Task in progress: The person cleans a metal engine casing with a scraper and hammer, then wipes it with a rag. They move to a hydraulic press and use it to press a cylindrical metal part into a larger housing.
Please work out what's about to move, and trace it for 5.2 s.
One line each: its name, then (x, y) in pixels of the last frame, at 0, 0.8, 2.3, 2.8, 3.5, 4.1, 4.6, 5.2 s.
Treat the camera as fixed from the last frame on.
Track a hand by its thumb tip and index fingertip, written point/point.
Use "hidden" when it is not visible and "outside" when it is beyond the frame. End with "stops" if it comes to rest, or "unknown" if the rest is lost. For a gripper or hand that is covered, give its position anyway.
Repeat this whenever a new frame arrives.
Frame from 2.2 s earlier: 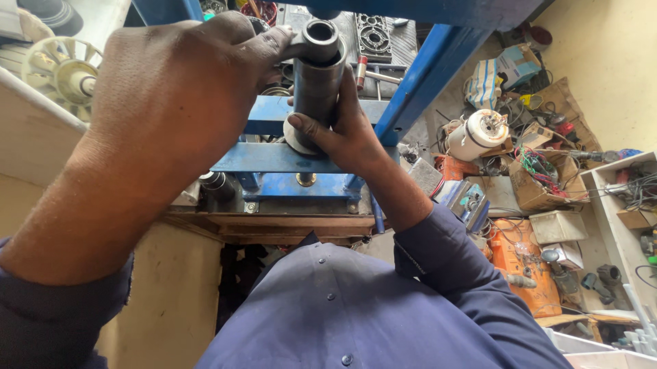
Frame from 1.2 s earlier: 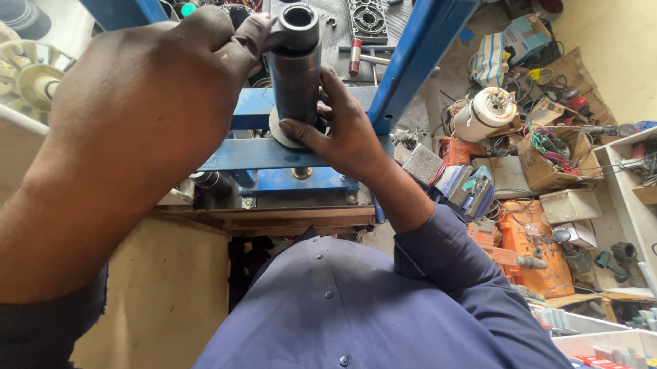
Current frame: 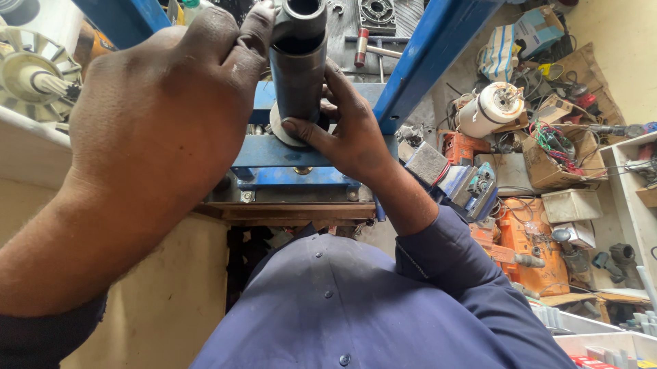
steel connecting rod: (281, 23) (272, 28) (301, 139) (255, 152) stops
wide steel tube: (299, 76) (298, 76) (360, 64) (319, 75) (310, 76) (304, 76) (316, 72) (308, 70)
metal disc with center hole: (292, 127) (292, 127) (289, 109) (253, 112) stops
left hand: (230, 75)/(242, 45) (207, 76)/(250, 7) (288, 146)/(276, 130) (249, 150)/(250, 115) (252, 161)/(246, 117) (255, 155)/(247, 119) (254, 164)/(246, 115) (256, 164)/(247, 117)
right hand: (288, 126)/(310, 58) (285, 127)/(305, 70) (319, 107)/(362, 65) (298, 120)/(322, 63) (296, 119)/(326, 58) (294, 120)/(316, 59) (301, 114)/(331, 56) (301, 117)/(328, 51)

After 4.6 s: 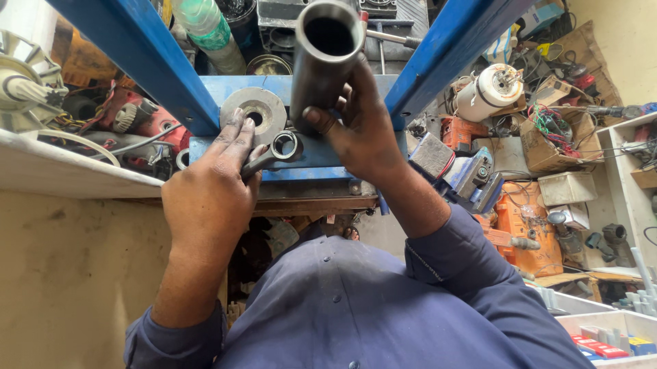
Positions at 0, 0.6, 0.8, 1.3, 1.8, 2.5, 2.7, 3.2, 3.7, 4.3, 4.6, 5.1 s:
steel connecting rod: (261, 161) (262, 160) (260, 160) (249, 167) (284, 170) (299, 212) (300, 187) (289, 83) (229, 49) (243, 42) (260, 52) (260, 45)
wide steel tube: (321, 68) (313, 66) (310, 65) (289, 78) (307, 82) stops
small cylindrical metal tool: hidden hidden hidden hidden (416, 120) (403, 117) (412, 108) (482, 164) (370, 30) (327, 3) (327, 5) outside
left hand: (259, 172)/(249, 120) (261, 171)/(251, 122) (260, 170)/(251, 122) (254, 172)/(253, 119) (287, 148)/(283, 124) (305, 205)/(293, 182) (309, 193)/(286, 184) (267, 119)/(263, 81) (179, 85)/(201, 24) (198, 84)/(220, 39) (203, 88)/(217, 62) (206, 81)/(221, 38)
right hand: (308, 116)/(339, 52) (308, 119)/(336, 47) (305, 118)/(334, 46) (309, 154)/(354, 75) (426, 113)/(428, 102) (400, 127)/(388, 114) (417, 121)/(410, 108) (492, 166)/(477, 148) (355, 46)/(367, 6) outside outside (380, 22)/outside

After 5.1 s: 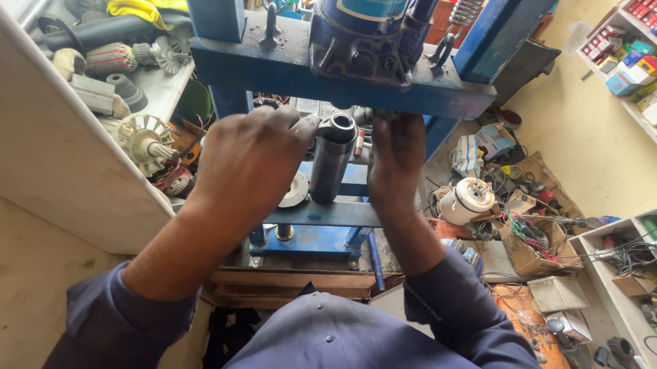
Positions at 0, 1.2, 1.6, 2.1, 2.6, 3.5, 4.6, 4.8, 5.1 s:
steel connecting rod: (322, 129) (263, 249) (292, 264) (301, 279) (272, 282) (228, 228) (149, 322) (229, 249) (280, 192)
wide steel tube: (331, 167) (468, 192) (431, 176) (437, 168) (409, 249) (337, 218) (326, 240) stops
metal disc with center hole: (293, 189) (293, 189) (293, 189) (293, 189) (293, 189) (293, 189) (293, 189) (293, 189) (306, 190)
narrow stepped steel tube: hidden hidden hidden hidden hidden (219, 221) (181, 241) (245, 194) (281, 168)
small cylindrical metal tool: (388, 116) (494, 201) (479, 212) (461, 227) (443, 241) hidden (344, 251) (344, 240) (344, 225)
left hand: (292, 144)/(303, 125) (266, 254)/(265, 238) (292, 272)/(291, 254) (303, 285)/(298, 269) (282, 264)/(282, 277) (231, 240)/(223, 221) (172, 262)/(150, 259) (237, 216)/(222, 206) (272, 185)/(277, 168)
right hand: (380, 127)/(388, 106) (453, 201)/(490, 185) (408, 178)/(420, 165) (415, 174)/(428, 150) (406, 264)/(429, 233) (322, 230)/(333, 222) (311, 250)/(330, 236) (283, 216)/(295, 150) (299, 212)/(313, 133)

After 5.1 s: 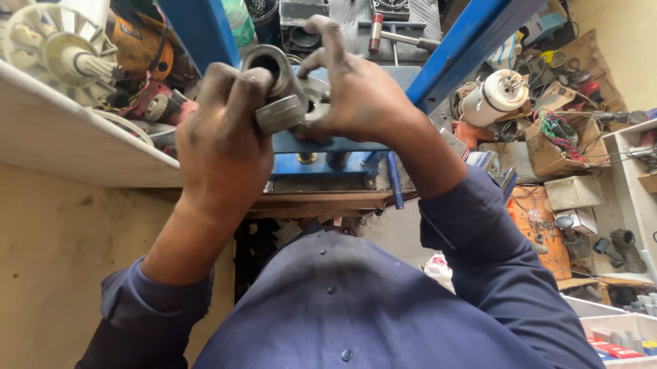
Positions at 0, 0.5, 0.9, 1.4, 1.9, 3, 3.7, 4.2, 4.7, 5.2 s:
steel connecting rod: (275, 116) (345, 74) (326, 62) (319, 25) (320, 24) (316, 26) (319, 27) (310, 22) (293, 21) (275, 21)
metal disc with center hole: (311, 103) (329, 112) (326, 111) (327, 102) (328, 101) (328, 101) (328, 101) (321, 98) (311, 98) (301, 94)
narrow stepped steel tube: (272, 80) (339, 51) (331, 56) (332, 67) (331, 68) (335, 69) (335, 69) (326, 70) (310, 71) (295, 70)
small cylindrical metal tool: (362, 150) (360, 118) (359, 92) (362, 94) (370, 89) outside (382, 79) (364, 86) (352, 88) (339, 86)
left hand: (263, 106)/(265, 82) (326, 64)/(341, 39) (328, 74)/(298, 23) (322, 41)/(311, 11) (313, 41)/(315, 18) (300, 48)/(305, 24) (294, 54)/(299, 28) (288, 48)/(295, 24) (278, 44)/(278, 15) (249, 63)/(252, 29)
right hand: (305, 135)/(314, 19) (331, 101)/(339, 67) (330, 100)/(336, 67) (327, 103)/(333, 56) (334, 96)/(355, 40) outside (339, 116)/(371, 59) (330, 128)/(347, 79) (318, 130)/(336, 78) (307, 129)/(327, 68)

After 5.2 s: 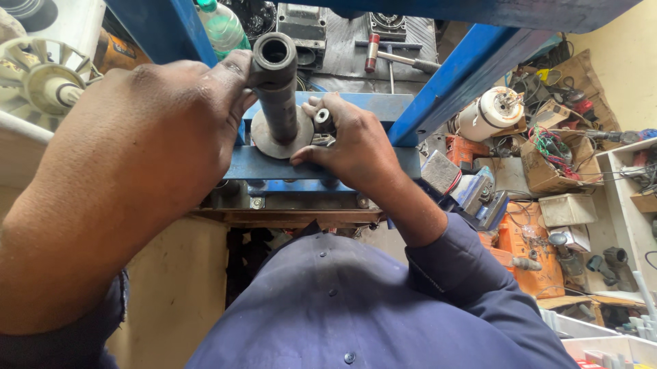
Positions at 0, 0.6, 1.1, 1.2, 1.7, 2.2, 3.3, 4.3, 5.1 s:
steel connecting rod: (253, 70) (248, 70) (247, 65) (246, 63) (325, 78) (321, 71) (301, 71) (317, 62) (318, 65)
metal disc with center hole: (281, 132) (279, 131) (303, 131) stops
narrow stepped steel tube: (278, 106) (275, 105) (273, 98) (274, 97) (334, 106) (334, 103) (323, 108) (327, 105) (329, 109)
small cylindrical metal tool: (323, 119) (316, 116) (311, 99) (315, 97) (375, 119) (376, 114) (362, 118) (368, 118) (380, 109)
left hand: (226, 109)/(230, 76) (230, 99)/(228, 74) (239, 93)/(234, 58) (244, 90)/(238, 50) (300, 107)/(307, 64) (296, 99)/(300, 66) (266, 105)/(262, 87) (270, 113)/(266, 86) (271, 106)/(278, 69)
right hand: (291, 160)/(312, 100) (284, 161)/(305, 102) (271, 128)/(291, 95) (270, 124)/(292, 99) (320, 126)/(357, 124) (324, 126)/(360, 124) (315, 126)/(354, 132) (319, 126)/(357, 129) (339, 113)/(369, 115)

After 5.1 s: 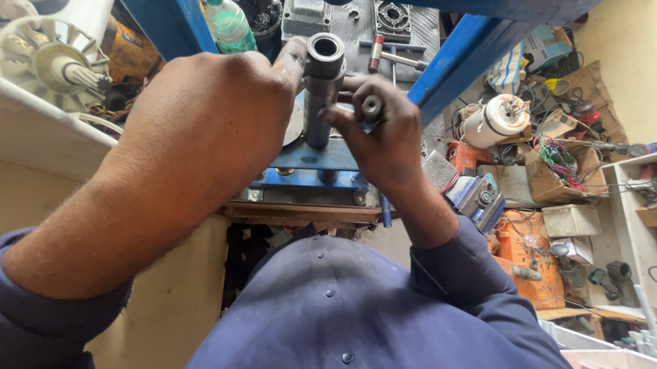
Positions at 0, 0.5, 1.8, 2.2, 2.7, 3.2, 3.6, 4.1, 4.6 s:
steel connecting rod: (309, 64) (309, 64) (309, 60) (271, 49) (242, 132) (256, 170) (242, 166) (222, 179) (178, 181)
narrow stepped steel tube: (320, 106) (319, 108) (323, 95) (327, 76) (326, 66) (318, 68) (281, 54) (249, 69) (289, 215)
small cylindrical metal tool: (371, 108) (364, 20) (361, 90) (366, 75) (359, 72) (343, 68) (306, 64) (275, 87) (283, 191)
left hand: (263, 101)/(271, 67) (262, 99)/(263, 83) (270, 93)/(274, 52) (287, 71)/(253, 0) (254, 130)/(253, 117) (255, 160)/(253, 122) (242, 157)/(241, 119) (227, 175)/(223, 134) (189, 173)/(169, 147)
right hand: (331, 110)/(361, 113) (365, 22)/(355, 10) (314, 111)/(347, 88) (318, 103)/(353, 80) (317, 102)/(345, 68) (298, 101)/(321, 52) (265, 96)/(292, 63) (235, 104)/(267, 83) (258, 213)/(267, 190)

